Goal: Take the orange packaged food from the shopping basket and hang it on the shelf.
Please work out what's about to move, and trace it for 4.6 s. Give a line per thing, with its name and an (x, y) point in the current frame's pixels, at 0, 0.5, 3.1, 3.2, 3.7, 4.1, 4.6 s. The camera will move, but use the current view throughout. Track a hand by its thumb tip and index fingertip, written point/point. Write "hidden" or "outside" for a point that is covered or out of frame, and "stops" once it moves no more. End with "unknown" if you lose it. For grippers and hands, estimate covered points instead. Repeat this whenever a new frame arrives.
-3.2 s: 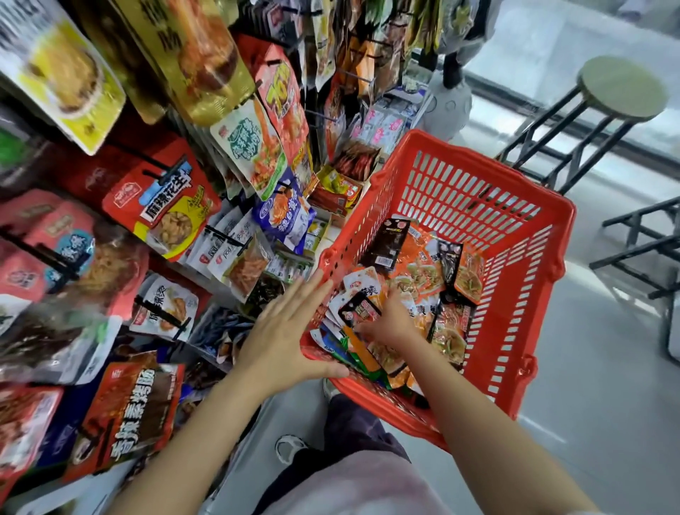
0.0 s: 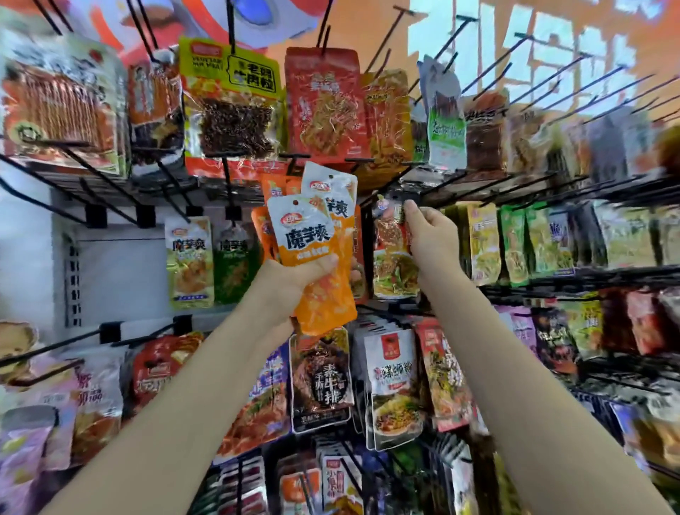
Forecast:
orange and white konjac packet: (312, 265) (343, 263) hidden (259, 250) (259, 250) hidden hidden
orange and white konjac packet: (336, 225) (367, 208) (268, 249) (288, 250) (289, 253) (298, 215) (298, 215)
orange snack packet: (278, 196) (303, 214) (227, 268) (214, 267) (226, 264) (269, 268) (362, 246)
orange snack packet: hidden hidden (198, 197) (179, 201) (170, 226) (222, 222) (286, 238)
left hand: (345, 254)/(338, 246) (363, 260)/(364, 254) (243, 246)/(254, 253) (224, 246)/(248, 261) (232, 250)/(237, 246) (265, 241)/(266, 243) (300, 236)/(300, 238)
right hand: (411, 199)/(401, 227) (406, 204)/(416, 225) (278, 213)/(280, 210) (297, 212)/(306, 194) (289, 217)/(291, 199) (272, 228)/(274, 225) (369, 195)/(358, 212)

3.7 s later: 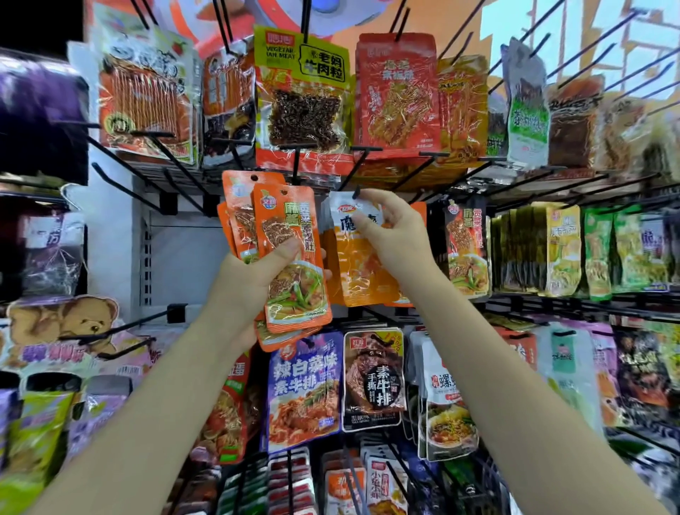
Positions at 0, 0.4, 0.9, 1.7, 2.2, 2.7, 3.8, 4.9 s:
orange and white konjac packet: (361, 251) (385, 212) stops
orange snack packet: (292, 258) (335, 264) (428, 247) (401, 252) hidden hidden hidden hidden
orange snack packet: (244, 218) (296, 216) (356, 234) (436, 250) (393, 261) hidden hidden hidden
orange snack packet: hidden hidden (337, 312) (348, 271) (422, 251) hidden hidden hidden
orange snack packet: hidden hidden hidden hidden (352, 272) (408, 261) (405, 252) hidden
left hand: (302, 244)/(304, 240) (337, 238)/(335, 239) (370, 234)/(368, 235) (362, 234)/(372, 241) (370, 241)/(370, 246) (410, 235)/(392, 223) (414, 271)/(412, 219) outside
right hand: (355, 213)/(357, 193) (341, 224)/(342, 220) (441, 192)/(426, 210) (447, 205)/(432, 219) (420, 201)/(420, 218) (426, 202)/(422, 227) (433, 251)/(436, 225) outside

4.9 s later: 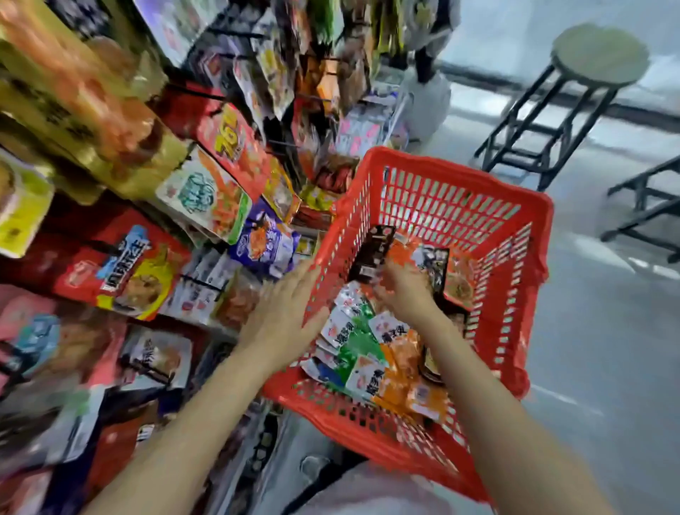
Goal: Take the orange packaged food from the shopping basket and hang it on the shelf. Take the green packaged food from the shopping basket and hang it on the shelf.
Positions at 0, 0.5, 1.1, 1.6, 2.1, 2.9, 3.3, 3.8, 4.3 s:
green and white konjac packet: hidden (345, 315) (365, 307) (370, 322) (169, 187) hidden hidden hidden hidden
left hand: (328, 305)/(318, 261) (313, 338)/(299, 286) (309, 340)/(296, 289) (311, 337)/(299, 290) outside/(113, 106) unknown
right hand: (374, 288)/(379, 280) (327, 356)/(364, 295) (352, 316)/(368, 321) (362, 303)/(364, 309) (100, 66)/(97, 83) unknown

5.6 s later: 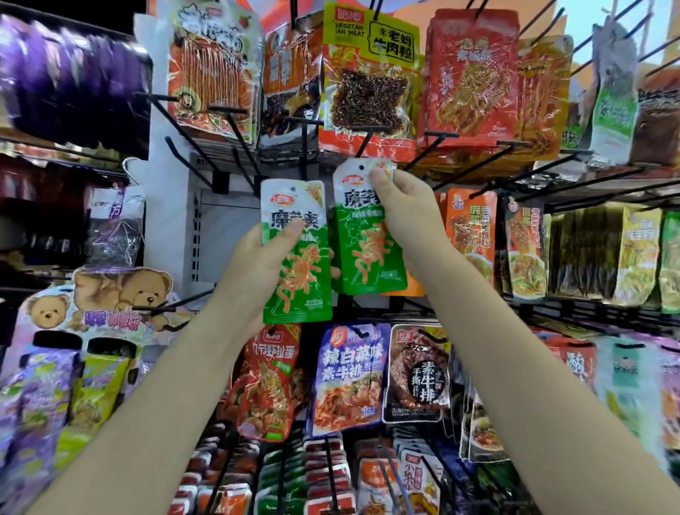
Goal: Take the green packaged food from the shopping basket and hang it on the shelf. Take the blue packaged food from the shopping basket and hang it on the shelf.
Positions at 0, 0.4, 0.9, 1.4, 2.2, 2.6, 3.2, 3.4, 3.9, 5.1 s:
green and white konjac packet: (296, 252) (300, 250) (312, 241) (354, 228) (341, 228) (326, 239) hidden hidden hidden hidden
left hand: (305, 205)/(301, 215) (317, 219)/(315, 221) (325, 216)/(329, 221) (366, 228)/(352, 173) (370, 241)/(357, 207) unknown
right hand: (375, 164)/(379, 201) (377, 161)/(393, 188) (388, 155)/(383, 188) (376, 160)/(390, 188) (405, 238)/(403, 216) unknown

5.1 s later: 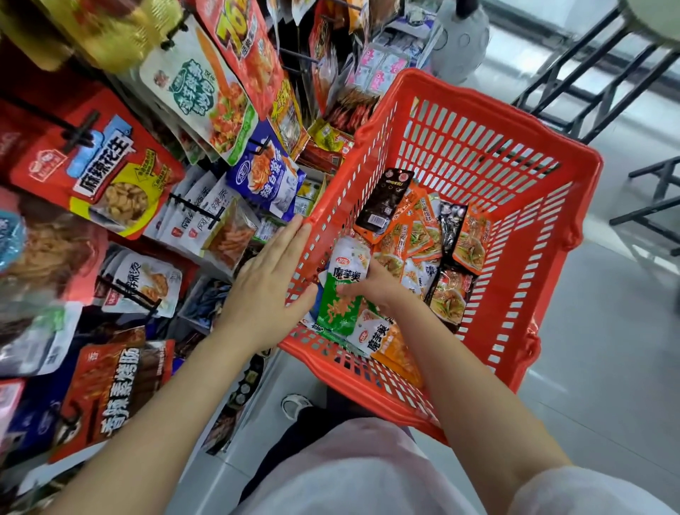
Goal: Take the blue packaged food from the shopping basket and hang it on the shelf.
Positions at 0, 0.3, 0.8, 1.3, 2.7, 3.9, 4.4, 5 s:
green and white konjac packet: (343, 287) (341, 286) (371, 233) hidden hidden hidden hidden hidden
left hand: (316, 282)/(305, 220) (313, 281)/(303, 220) (347, 203)/(332, 158) unknown
right hand: (335, 290)/(350, 263) (326, 290)/(350, 263) (351, 248)/(361, 178) unknown

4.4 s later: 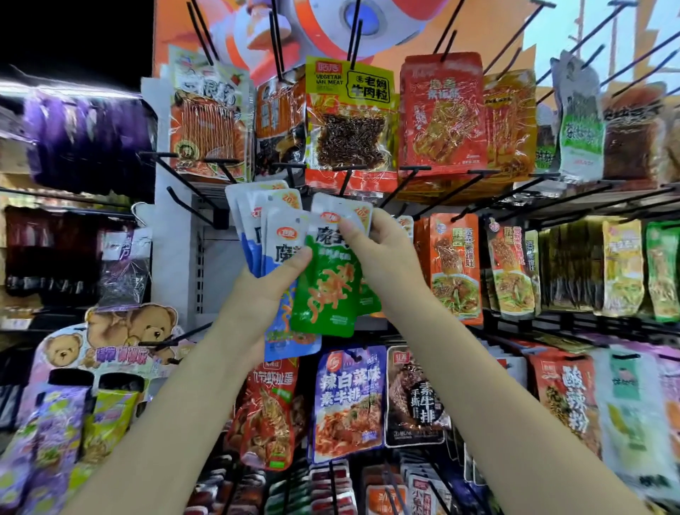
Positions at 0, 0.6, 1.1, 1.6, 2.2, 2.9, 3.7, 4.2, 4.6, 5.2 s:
green and white konjac packet: (333, 265) (355, 251) (365, 256) (356, 253) (356, 260) (351, 255) (345, 249) stops
blue and white konjac packet: (289, 285) (283, 285) (290, 287) (288, 288) (304, 273) (344, 275) (282, 279) (243, 261) (242, 265) (238, 260)
bunch of blue and white konjac packets: (258, 234) (234, 236) (238, 236) (234, 236) (255, 232) (273, 279) (195, 284) (170, 256) (138, 273) (141, 278)
left hand: (321, 245)/(309, 245) (292, 266)/(298, 251) (295, 262)/(293, 249) (294, 263)/(290, 246) (309, 249)/(307, 238) (291, 253)/(301, 258) (216, 250)/(210, 257) (224, 254)/(220, 240) (164, 250)/(178, 260) (164, 259)/(168, 265)
right hand: (339, 218)/(337, 227) (359, 191)/(357, 211) (361, 197)/(354, 210) (353, 187)/(352, 210) (357, 194)/(348, 206) (355, 211)/(357, 230) (271, 212)/(282, 244) (230, 195)/(246, 186) (234, 213)/(236, 208) (231, 210)/(240, 199)

